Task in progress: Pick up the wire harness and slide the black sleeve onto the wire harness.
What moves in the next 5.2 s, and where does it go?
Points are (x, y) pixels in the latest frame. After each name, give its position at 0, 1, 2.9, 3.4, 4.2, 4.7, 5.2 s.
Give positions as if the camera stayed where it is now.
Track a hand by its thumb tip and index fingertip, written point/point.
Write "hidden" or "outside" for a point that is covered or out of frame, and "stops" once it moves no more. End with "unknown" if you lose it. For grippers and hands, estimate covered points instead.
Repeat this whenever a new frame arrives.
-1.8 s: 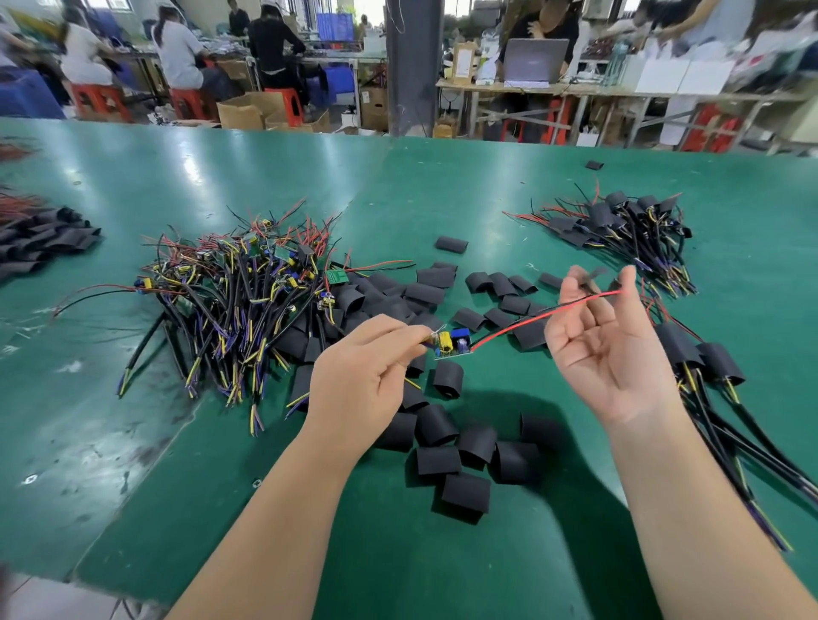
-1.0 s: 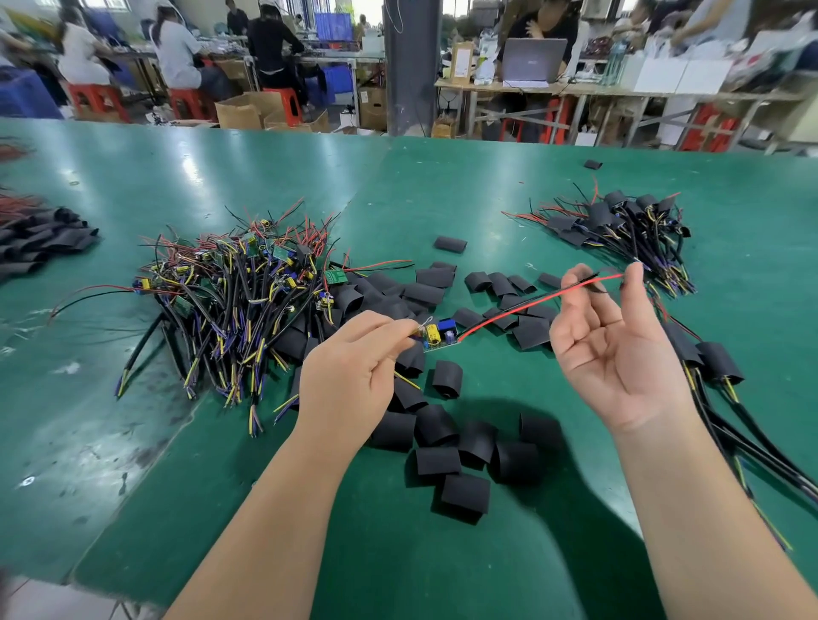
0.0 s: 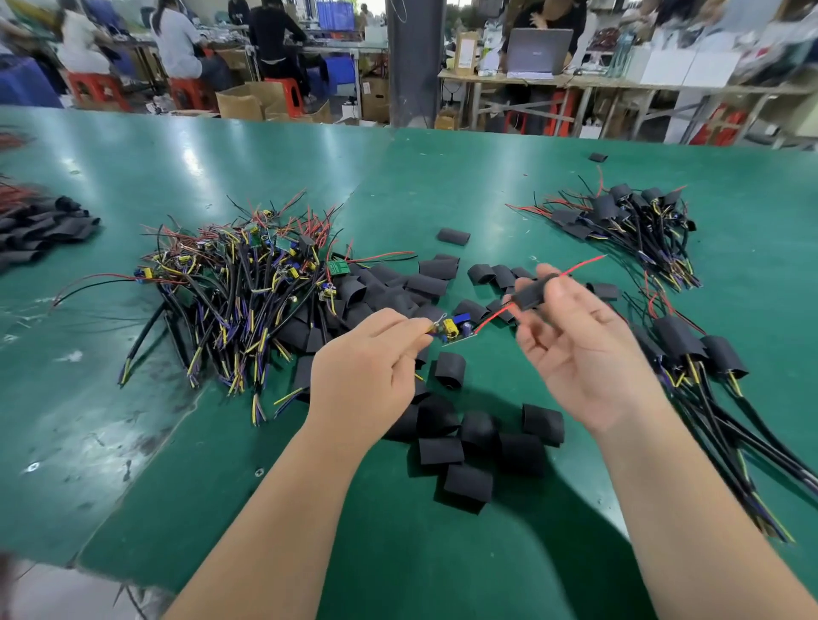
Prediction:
wire harness with circuit board: (454, 329) (458, 332) (515, 306) (665, 335) hidden hidden hidden
black sleeve: (533, 294) (466, 333) (525, 302) (662, 323) hidden hidden hidden
wire harness with circuit board: hidden hidden hidden hidden hidden (271, 268) (514, 306)
left hand: (413, 332)/(424, 327) (425, 329)/(435, 318) (409, 304)/(397, 302) (296, 321)/(284, 310) (270, 306)/(265, 312) (234, 300)/(246, 280) (378, 345)/(393, 353)
right hand: (550, 286)/(537, 270) (465, 342)/(466, 317) (524, 295)/(516, 297) (652, 324)/(641, 309) (666, 312)/(664, 302) (605, 315)/(590, 296) (507, 319)/(495, 283)

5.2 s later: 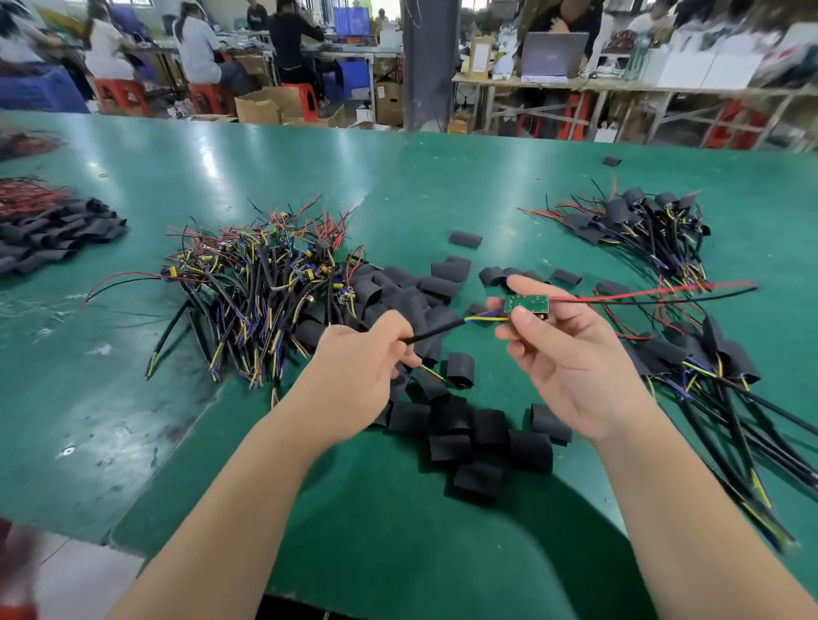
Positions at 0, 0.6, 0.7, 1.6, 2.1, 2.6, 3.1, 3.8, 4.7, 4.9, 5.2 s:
wire harness with circuit board: (524, 307) (494, 353) (489, 353) (399, 302) (404, 307) (427, 316) (426, 317) (432, 321) (455, 321) (453, 328) (456, 330)
black sleeve: hidden hidden hidden hidden (444, 314) (590, 280) (604, 271) (601, 266) (496, 303) (488, 310) (466, 327)
left hand: (392, 343)/(406, 351) (484, 363)/(474, 348) (472, 358)/(462, 351) (367, 312)/(375, 311) (366, 320)/(378, 314) (388, 319)/(397, 312) (387, 321)/(400, 314) (398, 321)/(409, 319) (419, 329)/(430, 332) (421, 332)/(431, 332) (420, 338)/(428, 338)
right hand: (517, 318)/(506, 284) (482, 316)/(494, 360) (479, 317)/(486, 359) (444, 315)/(459, 302) (441, 322)/(448, 303) (606, 275)/(590, 279) (626, 262)/(586, 270) (619, 256)/(576, 251) (495, 313)/(489, 294) (485, 320)/(490, 304) (462, 336)/(464, 317)

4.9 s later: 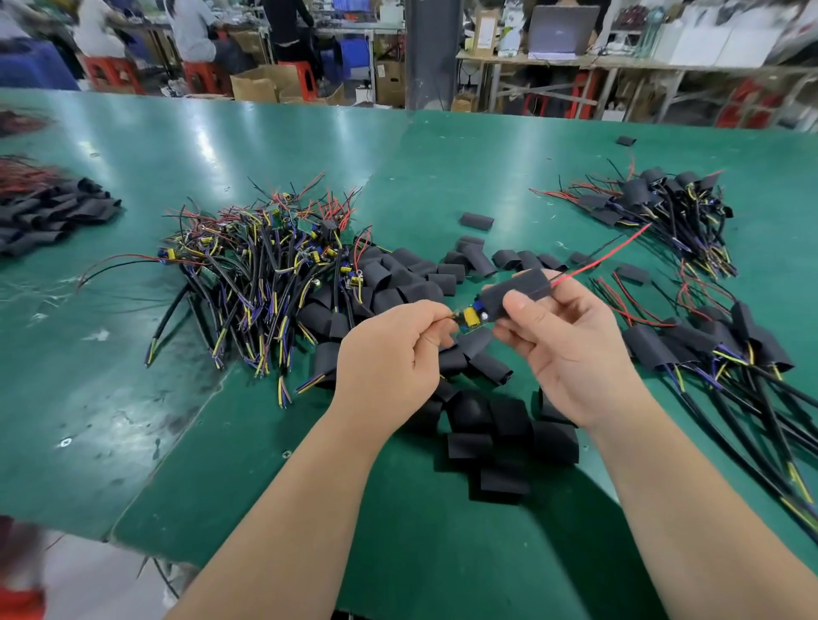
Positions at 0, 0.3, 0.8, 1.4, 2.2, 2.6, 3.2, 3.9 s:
wire harness with circuit board: (474, 313) (477, 316) (475, 309) (468, 309) (465, 329) (464, 324) (595, 255) hidden
black sleeve: (514, 294) (490, 312) (488, 307) (489, 315) (476, 320) (474, 320) (612, 244) hidden
left hand: (439, 317)/(449, 317) (438, 324)/(445, 324) (451, 304)/(450, 332) (432, 302)/(436, 324) (444, 329)/(433, 355) (439, 322)/(436, 345) (386, 285)/(389, 288) (377, 311)/(360, 337)
right hand: (512, 305)/(514, 287) (487, 321)/(486, 301) (505, 296)/(478, 304) (496, 297)/(468, 310) (491, 301)/(481, 329) (479, 313)/(464, 314) (607, 251)/(611, 248) (595, 314)/(586, 298)

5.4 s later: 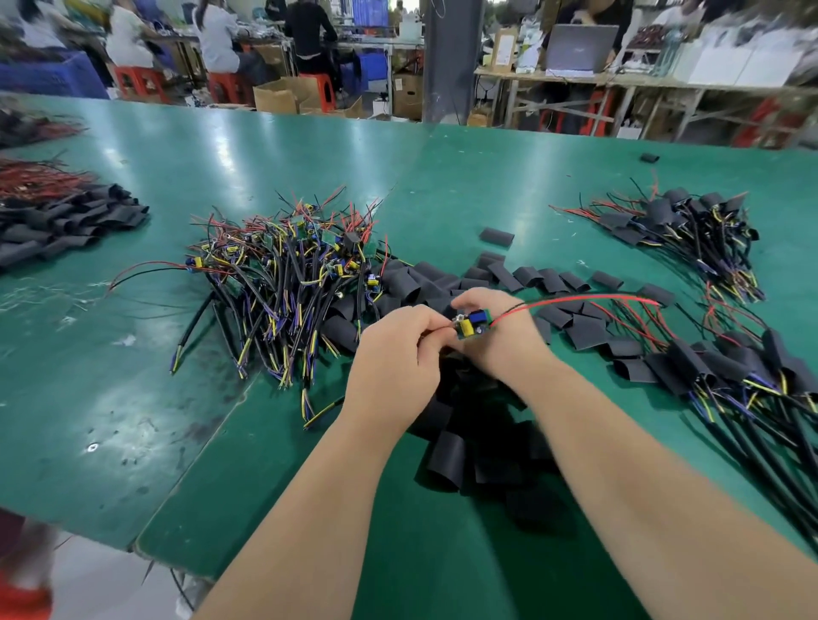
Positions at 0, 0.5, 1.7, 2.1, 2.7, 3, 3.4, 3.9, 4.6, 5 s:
wire harness with circuit board: (472, 323) (450, 308) (479, 329) (479, 327) (480, 328) (497, 327) (492, 328) (501, 323) (595, 298) (705, 343)
black sleeve: hidden hidden (529, 313) (532, 320) (513, 330) (516, 328) (516, 329) (527, 324) (607, 294) (705, 334)
left hand: (442, 327)/(447, 331) (417, 318)/(425, 318) (446, 333)/(450, 333) (444, 324)/(462, 330) (451, 331)/(464, 338) (460, 330)/(471, 319) (455, 326)/(466, 325) (458, 318)/(468, 316) (414, 303)/(411, 302) (378, 318)/(382, 304)
right hand: (448, 340)/(451, 317) (456, 313)/(464, 303) (516, 328)/(535, 300) (523, 340)/(532, 293) (505, 348)/(511, 313) (516, 342)/(513, 316) (520, 332)/(509, 326) (529, 323)/(519, 314) (608, 275)/(604, 276) (671, 354)/(687, 337)

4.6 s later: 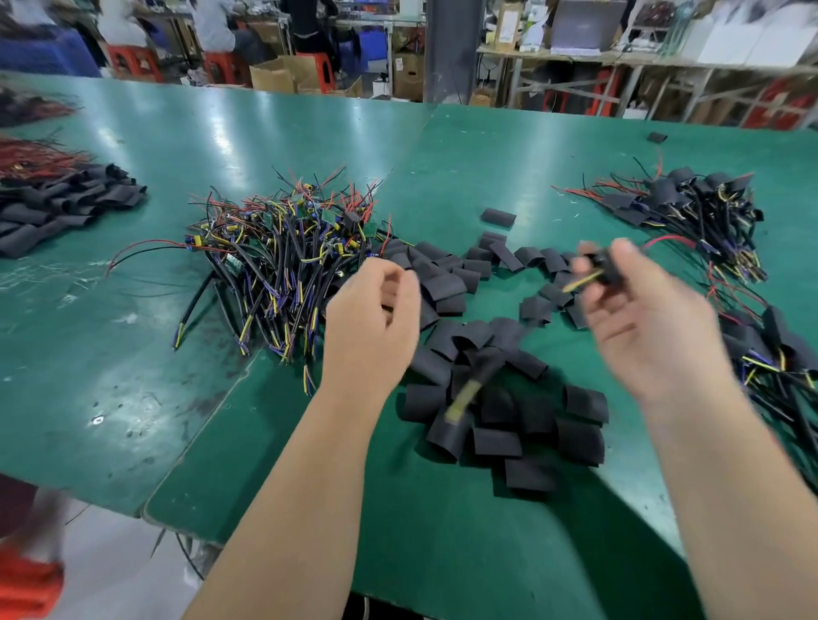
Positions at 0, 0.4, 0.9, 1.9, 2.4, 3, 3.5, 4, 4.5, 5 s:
wire harness with circuit board: (597, 272) (707, 320) hidden hidden hidden hidden hidden hidden hidden hidden
black sleeve: (610, 268) (706, 311) hidden hidden hidden hidden hidden hidden hidden hidden
wire harness with circuit board: hidden hidden (556, 246) (484, 304) (470, 279) (457, 277) (445, 270) (484, 283) (523, 302) (523, 300)
black sleeve: hidden hidden hidden hidden hidden (656, 277) (668, 274) (569, 290) (568, 296) (557, 298)
left hand: (415, 277)/(413, 277) (379, 295)/(383, 281) (455, 306)/(451, 273) (451, 301)/(460, 287) (432, 281)/(440, 274) (421, 275)/(430, 269) (417, 268)/(426, 263) (447, 283)/(452, 289) (483, 306)/(487, 298) (487, 301)/(497, 289)
right hand: (611, 248)/(607, 250) (671, 331)/(688, 314) (581, 261)/(561, 249) unknown

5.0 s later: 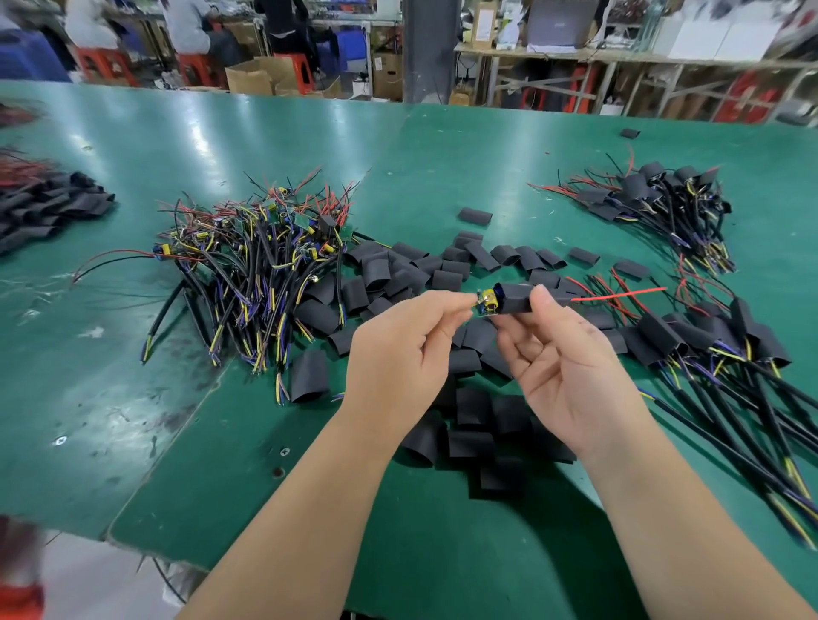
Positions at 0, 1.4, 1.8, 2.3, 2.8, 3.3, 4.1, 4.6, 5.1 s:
wire harness with circuit board: hidden hidden (424, 227) (481, 312) (477, 320) (469, 316) (434, 295) (437, 297) (431, 289)
left hand: (456, 302)/(465, 291) (292, 307)/(305, 296) (351, 281)/(374, 252) (442, 308)/(451, 302) (424, 307)/(436, 313) (443, 324)/(453, 316) (403, 311)/(409, 315) (404, 309)/(411, 312) (399, 304)/(407, 306)
right hand: (537, 295)/(524, 301) (631, 319)/(630, 294) (495, 333)/(494, 300) (487, 311)/(487, 303) (477, 322)/(482, 311) (466, 342)/(461, 315) (472, 343)/(465, 316) (467, 358)/(457, 333) (462, 356)/(478, 358)

